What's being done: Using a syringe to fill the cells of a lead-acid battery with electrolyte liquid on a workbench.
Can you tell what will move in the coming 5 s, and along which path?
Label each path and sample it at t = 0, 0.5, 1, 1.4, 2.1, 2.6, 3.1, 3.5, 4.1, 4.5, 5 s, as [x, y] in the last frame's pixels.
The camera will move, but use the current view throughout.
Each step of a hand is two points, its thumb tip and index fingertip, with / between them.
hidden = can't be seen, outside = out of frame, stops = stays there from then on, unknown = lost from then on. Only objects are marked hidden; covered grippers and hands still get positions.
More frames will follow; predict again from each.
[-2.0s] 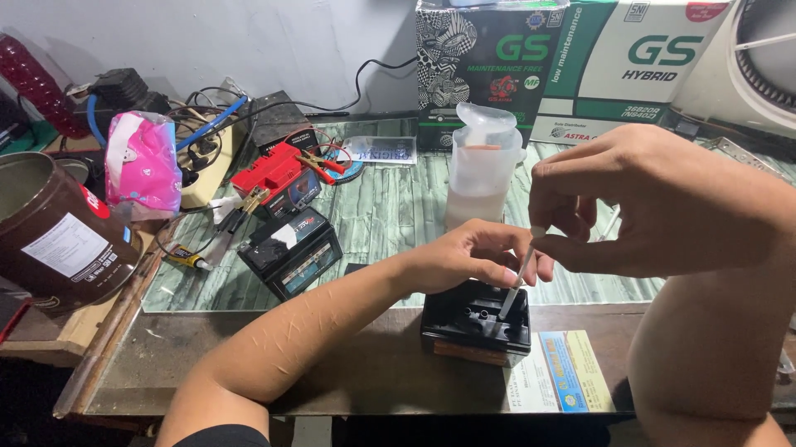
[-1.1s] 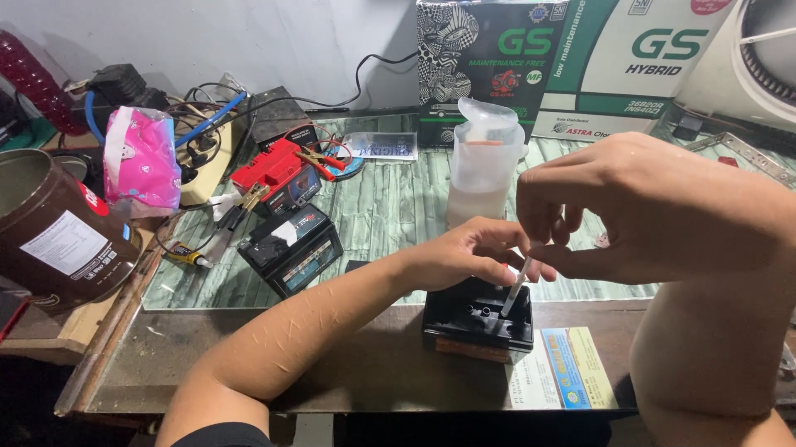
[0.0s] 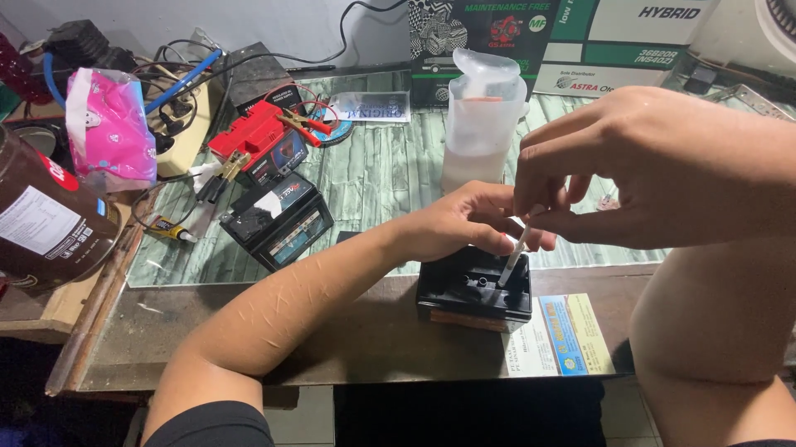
thin clear plastic syringe: [517, 252] [518, 237] [504, 210] [491, 208] [493, 212] [490, 225] [471, 240] [473, 240] [471, 239] [472, 231] [470, 220]
left hand: [513, 245]/[549, 224] [509, 241]/[522, 232] [493, 208]/[513, 201] [480, 202]/[498, 193] [484, 202]/[499, 194] [479, 219]/[513, 203] [473, 265]/[468, 252] [478, 269]/[473, 258] [478, 264]/[473, 257] [479, 266]/[471, 262] [479, 272]/[477, 264]
right hand: [529, 223]/[530, 229] [527, 175]/[543, 188] [513, 169]/[527, 177] [500, 169]/[511, 175] [494, 174]/[507, 177] [482, 193]/[490, 191] [455, 217]/[474, 207] [459, 222]/[479, 215] [465, 219]/[483, 214] [465, 182]/[488, 192] [449, 152]/[466, 149]

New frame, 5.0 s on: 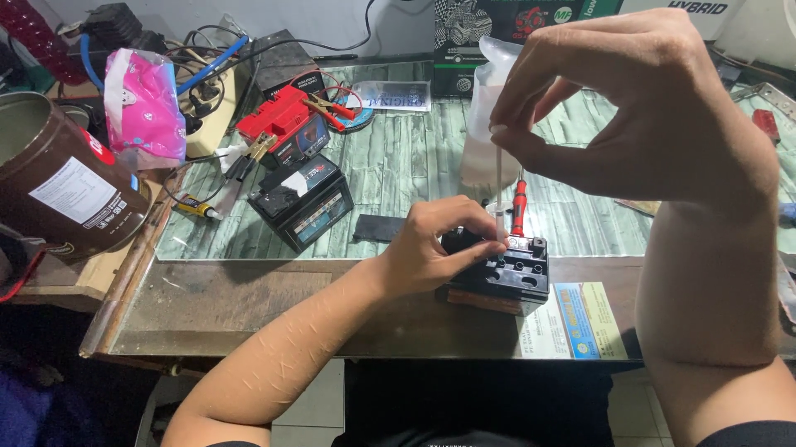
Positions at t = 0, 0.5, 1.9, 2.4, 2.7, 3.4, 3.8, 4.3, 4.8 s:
thin clear plastic syringe: [500, 199] [500, 197] [533, 26] [552, 118] [571, 211] [514, 226] [482, 215] [473, 215] [483, 219]
left hand: [504, 252]/[502, 244] [499, 250]/[497, 236] [448, 191]/[447, 185] [440, 185]/[446, 188] [439, 191]/[446, 209] [493, 258]/[493, 232] [492, 246]/[482, 235] [484, 240]/[485, 215] [486, 243]/[484, 226]
right hand: [487, 128]/[504, 125] [487, 155]/[493, 131] outside unknown

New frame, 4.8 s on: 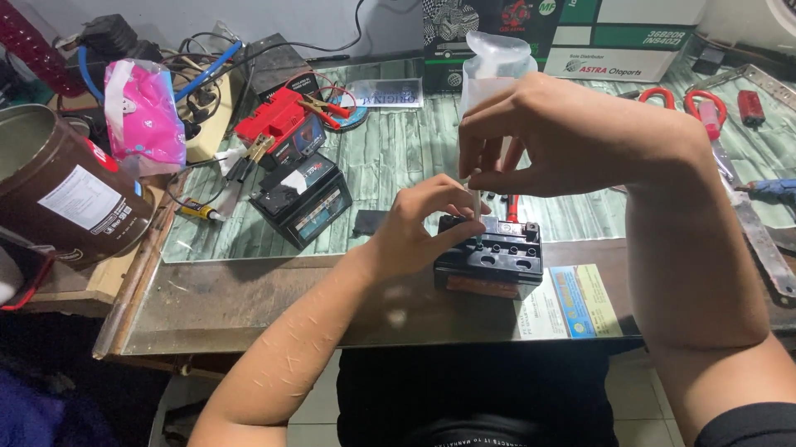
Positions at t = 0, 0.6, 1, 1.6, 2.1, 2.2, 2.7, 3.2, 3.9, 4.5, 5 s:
thin clear plastic syringe: [476, 205] [474, 202] [473, 203] [473, 202] [474, 202] [473, 201] [472, 200] [471, 198] [471, 191] [462, 189] [507, 71]
left hand: [481, 228]/[478, 212] [480, 229]/[475, 216] [479, 229]/[473, 217] [479, 230]/[474, 216] [480, 231]/[477, 218] [480, 231]/[478, 218] [480, 231]/[478, 219] [480, 234]/[475, 221] [481, 235]/[477, 221] [478, 232]/[468, 216] [436, 186]/[430, 153]
right hand: [472, 180]/[479, 184] [466, 183]/[476, 187] [462, 181]/[474, 187] [466, 176]/[474, 169] [469, 172]/[475, 159] [470, 169]/[476, 157] [468, 166]/[473, 151] [458, 167]/[470, 143] [454, 144]/[472, 114] [444, 173]/[443, 127] [493, 72]/outside

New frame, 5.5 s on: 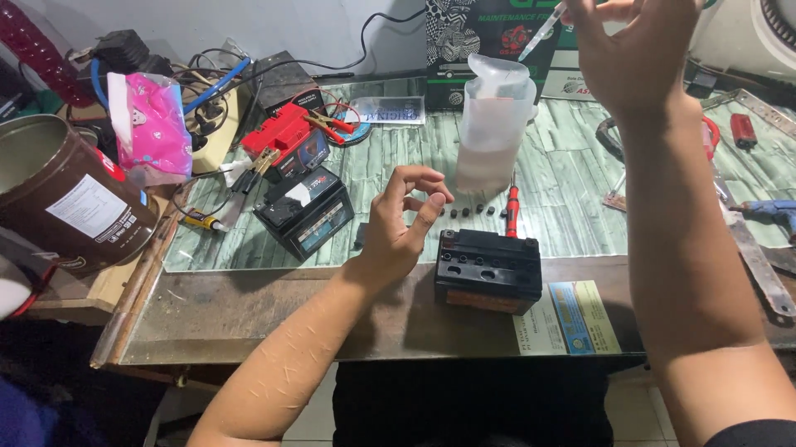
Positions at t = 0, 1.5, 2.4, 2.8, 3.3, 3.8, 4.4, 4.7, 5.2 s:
thin clear plastic syringe: [551, 22] [602, 21] [554, 203] [544, 212] [488, 226] [499, 225] [502, 226] [504, 226] [509, 227]
left hand: [441, 198]/[439, 181] [450, 205]/[454, 211] [440, 208]/[454, 211] [442, 210]/[454, 216] [486, 249]/[482, 240] [488, 243]/[492, 247] stops
right hand: outside outside/[687, 3] [583, 186]/[595, 165] [537, 212]/[552, 189] [491, 226]/[494, 202] [517, 217]/[503, 200] [527, 201]/[543, 190] [529, 207]/[555, 189] [536, 204]/[567, 193]

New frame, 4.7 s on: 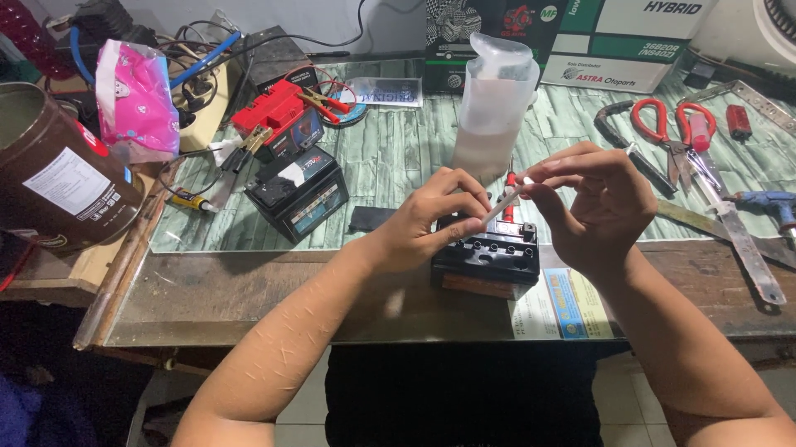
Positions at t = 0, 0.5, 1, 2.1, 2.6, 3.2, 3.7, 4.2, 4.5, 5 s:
thin clear plastic syringe: [500, 207] [505, 208] [512, 207] [527, 202] [530, 199] [514, 192] [630, 75] outside [567, 4] outside
left hand: [481, 225]/[488, 228] [482, 227]/[486, 230] [482, 229]/[488, 229] [483, 231]/[487, 231] [482, 230]/[486, 232] [480, 226]/[479, 227] [423, 167]/[443, 147] [439, 178]/[451, 164] [440, 179]/[452, 168] [439, 178]/[451, 173]
right hand: [526, 187]/[553, 170] [533, 184]/[566, 173] [554, 174]/[590, 170] [614, 152]/[652, 155] [628, 147]/[664, 149] [506, 208]/[552, 158] [619, 77]/outside outside outside outside

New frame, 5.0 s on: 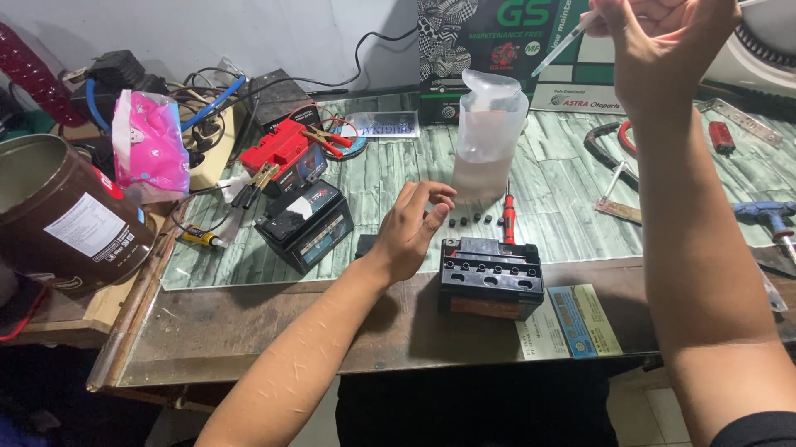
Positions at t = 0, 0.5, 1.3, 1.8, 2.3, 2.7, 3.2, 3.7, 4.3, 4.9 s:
thin clear plastic syringe: [582, 27] [585, 24] [557, 183] [522, 203] [489, 231] [487, 225] [490, 226] [493, 224] [494, 220] [500, 220]
left hand: [443, 205]/[454, 199] [443, 205]/[454, 204] [445, 203]/[457, 206] [446, 201]/[454, 205] [482, 251]/[486, 244] [480, 240]/[487, 241] stops
right hand: outside outside/[595, 3] [568, 175]/[582, 153] [522, 204]/[537, 185] [492, 226]/[493, 205] [491, 203]/[493, 200] [514, 210]/[522, 212] [518, 203]/[519, 190] [518, 198]/[523, 181] [530, 192]/[535, 171]

